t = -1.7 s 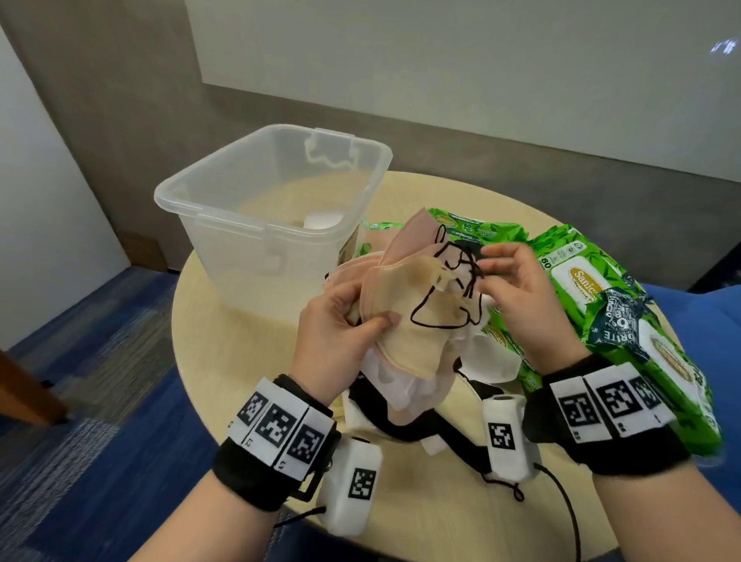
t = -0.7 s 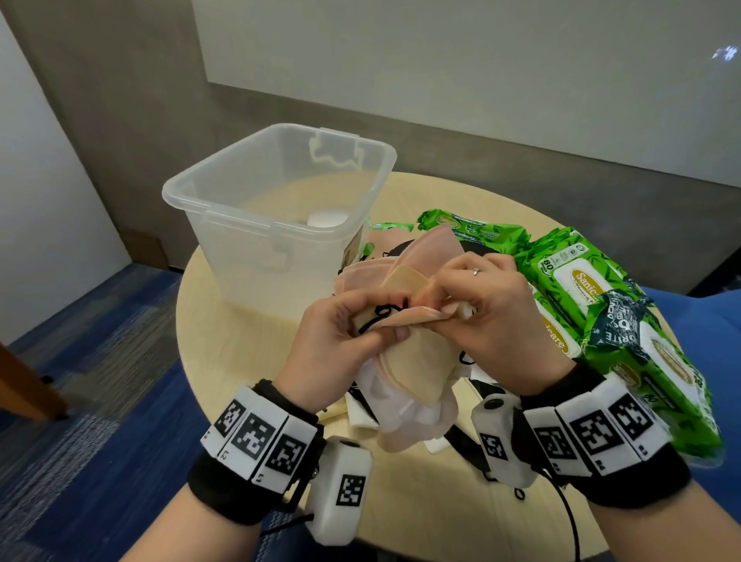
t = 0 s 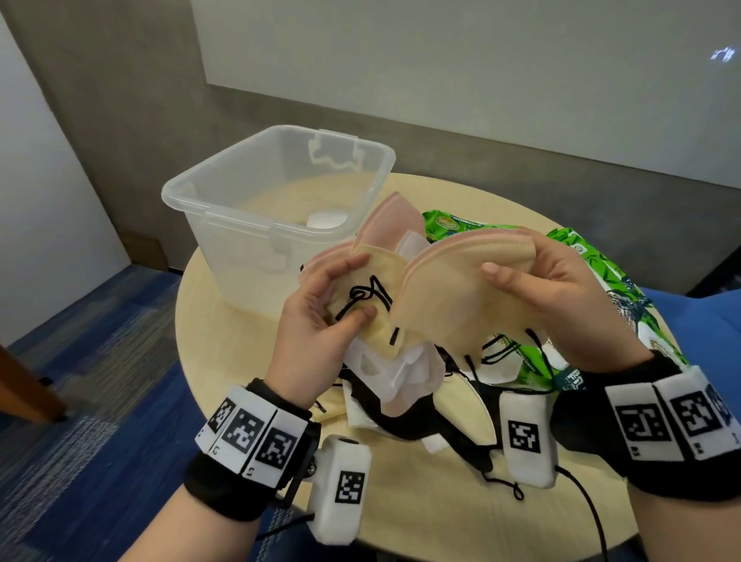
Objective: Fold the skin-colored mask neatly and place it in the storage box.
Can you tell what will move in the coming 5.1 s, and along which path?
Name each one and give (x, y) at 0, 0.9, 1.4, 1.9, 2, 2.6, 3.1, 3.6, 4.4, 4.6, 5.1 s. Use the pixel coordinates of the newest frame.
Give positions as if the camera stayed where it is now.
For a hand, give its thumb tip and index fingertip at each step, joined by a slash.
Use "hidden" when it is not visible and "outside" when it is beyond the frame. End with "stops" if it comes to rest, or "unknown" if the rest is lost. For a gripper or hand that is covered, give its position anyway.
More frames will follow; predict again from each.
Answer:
stack of pink and beige masks: (417, 290) (405, 289) (391, 296) (393, 313) (394, 313) (402, 303) (387, 303) (386, 316) (395, 302) stops
pink mask with black ear loops: hidden hidden hidden hidden hidden hidden (398, 432) (420, 425) (415, 439) (415, 437) (418, 445)
white folded mask: (391, 365) (382, 364) hidden hidden hidden hidden (411, 268) (402, 281) (373, 372) (369, 367) (377, 377)
left hand: (371, 311)/(369, 260) (356, 312)/(365, 279) (371, 332)/(388, 272) (386, 320)/(393, 284) (387, 321)/(396, 285) (393, 313)/(390, 270) (345, 278)/(374, 272) (394, 314)/(358, 282) (380, 315)/(381, 289) (374, 312)/(381, 291) (383, 314)/(392, 297)
right hand: (472, 274)/(466, 247) (461, 269)/(458, 255) (417, 291)/(449, 304) (396, 311)/(398, 266) (396, 315)/(404, 276) (407, 286)/(431, 293) (393, 323)/(396, 320) (407, 366)/(407, 364) (423, 329)/(435, 320) (422, 324)/(433, 319) (409, 329)/(415, 319)

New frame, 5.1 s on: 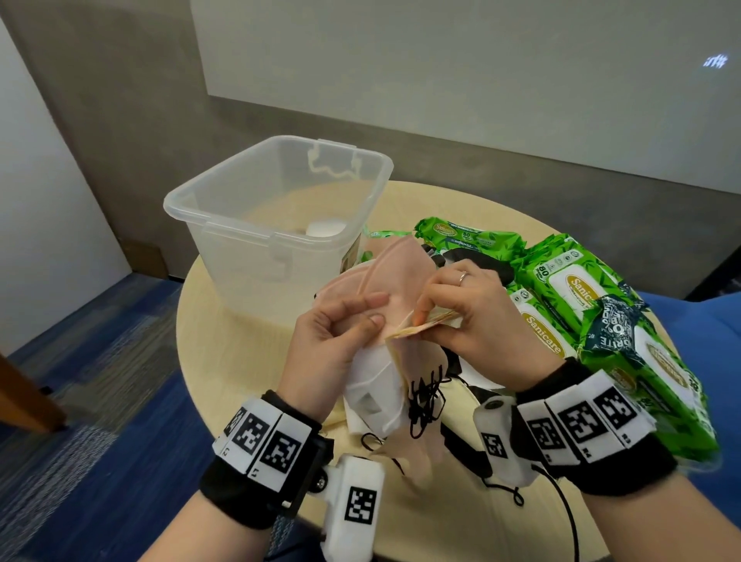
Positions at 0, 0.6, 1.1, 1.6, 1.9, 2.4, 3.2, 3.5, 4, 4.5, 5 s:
stack of pink and beige masks: (397, 307) (382, 295) (369, 300) (347, 277) (388, 319) (409, 301) (412, 324) (403, 331) (405, 306) (414, 307) (424, 313)
pink mask with black ear loops: (417, 450) (408, 431) (406, 431) (385, 418) (389, 433) (402, 440) (413, 468) (399, 449) (395, 473) stops
white folded mask: (376, 382) (382, 353) (386, 312) (359, 322) (365, 365) (375, 365) (377, 400) (384, 381) (393, 353) (383, 382) (391, 394)
left hand: (382, 320)/(391, 303) (371, 290)/(384, 282) (367, 300)/(367, 296) (336, 293)/(340, 290) (388, 317)/(395, 314) (378, 314)/(377, 298) (398, 320)/(403, 324) (399, 318)/(403, 321) (387, 326)/(386, 317) (409, 326)/(411, 305) (410, 316)/(417, 312)
right hand: (408, 335)/(413, 325) (392, 325)/(397, 325) (382, 362)/(385, 358) (453, 365)/(449, 366) (408, 346)/(408, 346) (453, 299)/(461, 295) (445, 335)/(433, 328) (428, 357)/(421, 360) (448, 358)/(445, 356) (439, 335)/(446, 333) (439, 316)/(444, 314)

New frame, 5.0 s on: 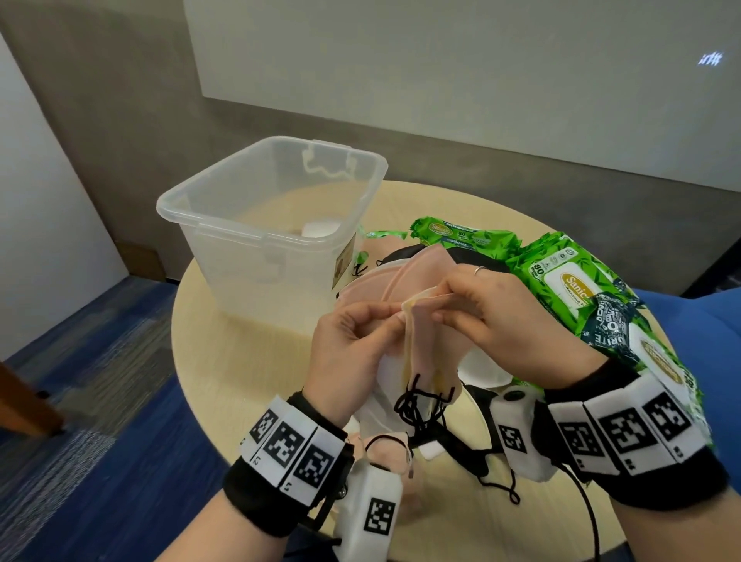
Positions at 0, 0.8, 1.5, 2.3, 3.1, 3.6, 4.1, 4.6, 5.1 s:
stack of pink and beige masks: (417, 313) (418, 310) (415, 322) (420, 313) (422, 318) (423, 312) (390, 300) (394, 306) (427, 330)
white folded mask: (384, 394) (383, 382) (392, 394) (385, 388) (381, 388) (384, 390) (430, 431) stops
left hand: (404, 316)/(410, 312) (404, 303)/(403, 300) (416, 318)/(408, 309) (414, 317)/(411, 306) (406, 313)/(421, 308) (395, 329)/(419, 322) (381, 293)/(392, 284) (396, 302)/(401, 310) (407, 305)/(418, 310)
right hand: (433, 315)/(437, 313) (430, 319)/(436, 309) (419, 329)/(433, 317) (423, 326)/(438, 312) (418, 328)/(437, 311) (443, 308)/(440, 303) (463, 274)/(469, 282) (397, 352)/(405, 352) (425, 346)/(408, 305)

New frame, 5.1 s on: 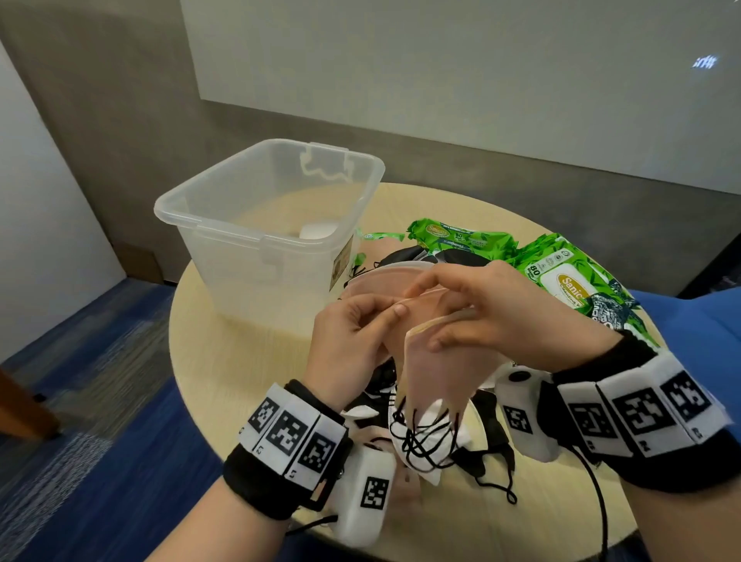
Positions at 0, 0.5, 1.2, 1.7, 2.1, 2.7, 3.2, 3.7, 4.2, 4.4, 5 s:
stack of pink and beige masks: (423, 330) (422, 323) (422, 330) (422, 325) (403, 296) (404, 313) (378, 303) (363, 294) (364, 298) (390, 317) (404, 339)
left hand: (403, 306)/(414, 310) (404, 300)/(430, 301) (424, 319)/(372, 233) (397, 320)/(377, 253) (362, 302)/(356, 259) (396, 318)/(408, 284) (381, 308)/(384, 289) (368, 297)/(360, 287) (365, 298)/(366, 290) (386, 323)/(395, 322) (392, 305)/(397, 264)
right hand: (421, 346)/(404, 305) (414, 319)/(420, 298) (405, 312)/(415, 292) (407, 285)/(430, 255) (407, 299)/(390, 291) (412, 308)/(401, 288) (423, 337)/(413, 292) (441, 314)/(435, 266) (444, 306)/(434, 288) (447, 300)/(417, 267) (408, 295)/(398, 285)

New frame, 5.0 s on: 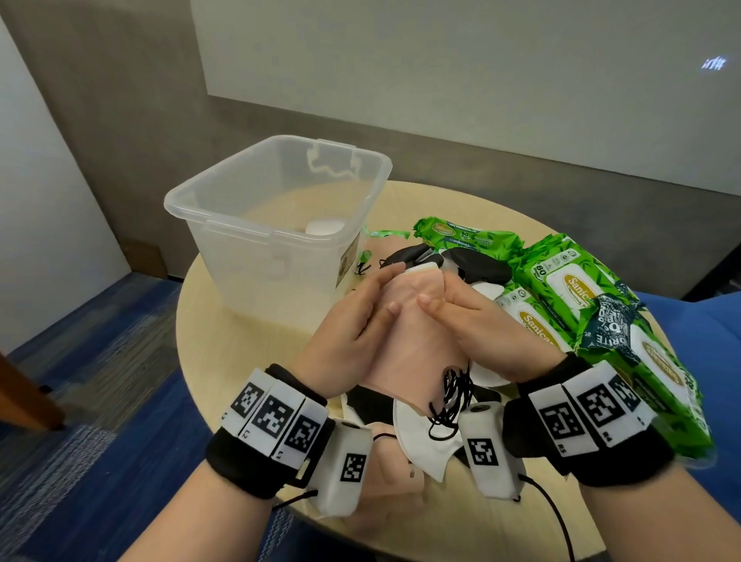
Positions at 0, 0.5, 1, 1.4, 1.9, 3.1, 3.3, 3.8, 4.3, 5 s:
stack of pink and beige masks: (411, 336) (410, 339) (403, 298) (350, 291) (342, 297) (357, 277) (368, 277) (366, 289) (371, 293) (368, 286)
pink mask with black ear loops: (388, 475) (388, 475) (388, 475) (388, 475) (357, 493) (470, 344) (474, 344) (462, 319) (470, 304) (412, 287)
white mask with white ear loops: hidden hidden hidden hidden (264, 478) (407, 301) (412, 316) (393, 309) (391, 302) (381, 309)
left hand: (400, 302)/(405, 261) (401, 292)/(415, 266) (394, 307)/(374, 271) (338, 297)/(347, 275) (324, 302)/(337, 282) (383, 283)/(372, 275) (384, 299)/(390, 291) (386, 304)/(384, 300) (382, 307)/(354, 278) (373, 291)/(383, 285)
right hand: (416, 292)/(406, 282) (414, 289)/(405, 286) (429, 257)/(425, 260) (401, 335)/(406, 316) (363, 507)/(324, 443) (470, 334)/(455, 328) (469, 336)/(450, 328) (455, 299)/(448, 290) (476, 278)/(484, 271) (420, 330)/(385, 303)

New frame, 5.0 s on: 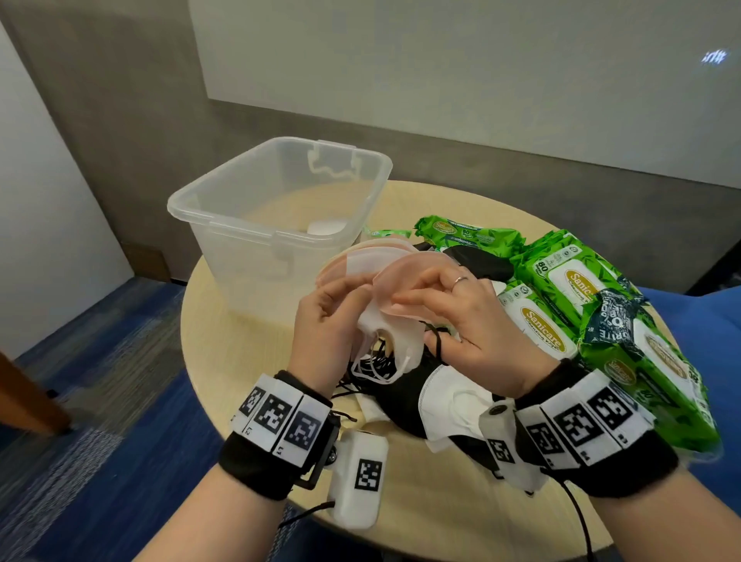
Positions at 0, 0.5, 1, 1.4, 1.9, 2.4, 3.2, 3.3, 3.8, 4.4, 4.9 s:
stack of pink and beige masks: (370, 284) (377, 284) (380, 289) (395, 306) (396, 307) (382, 300) (408, 328) stops
pink mask with black ear loops: (415, 284) (424, 307) (421, 332) (408, 323) (406, 323) (424, 347) (413, 339) (412, 342) (412, 338) (407, 343) (407, 341)
white mask with white ear loops: (384, 307) (371, 289) (386, 283) (366, 294) (366, 294) (396, 330) (393, 290) (392, 291) (400, 286) (391, 293) (400, 286)
left hand: (376, 290)/(385, 283) (389, 304)/(384, 271) (372, 303)/(380, 266) (397, 304)/(384, 266) (387, 308)/(377, 273) (353, 308)/(366, 277) (394, 311)/(386, 251) (392, 317)/(403, 268) (386, 309)/(396, 283) (389, 314)/(388, 277) (385, 317)/(397, 282)
right hand: (423, 327)/(387, 301) (441, 285)/(418, 255) (414, 331)/(410, 293) (394, 294)/(404, 261) (394, 295)/(415, 263) (422, 325)/(432, 318) (396, 289)/(403, 272) (396, 294)/(397, 273) (403, 310)/(415, 279) (400, 312)/(409, 305) (396, 302)/(405, 308)

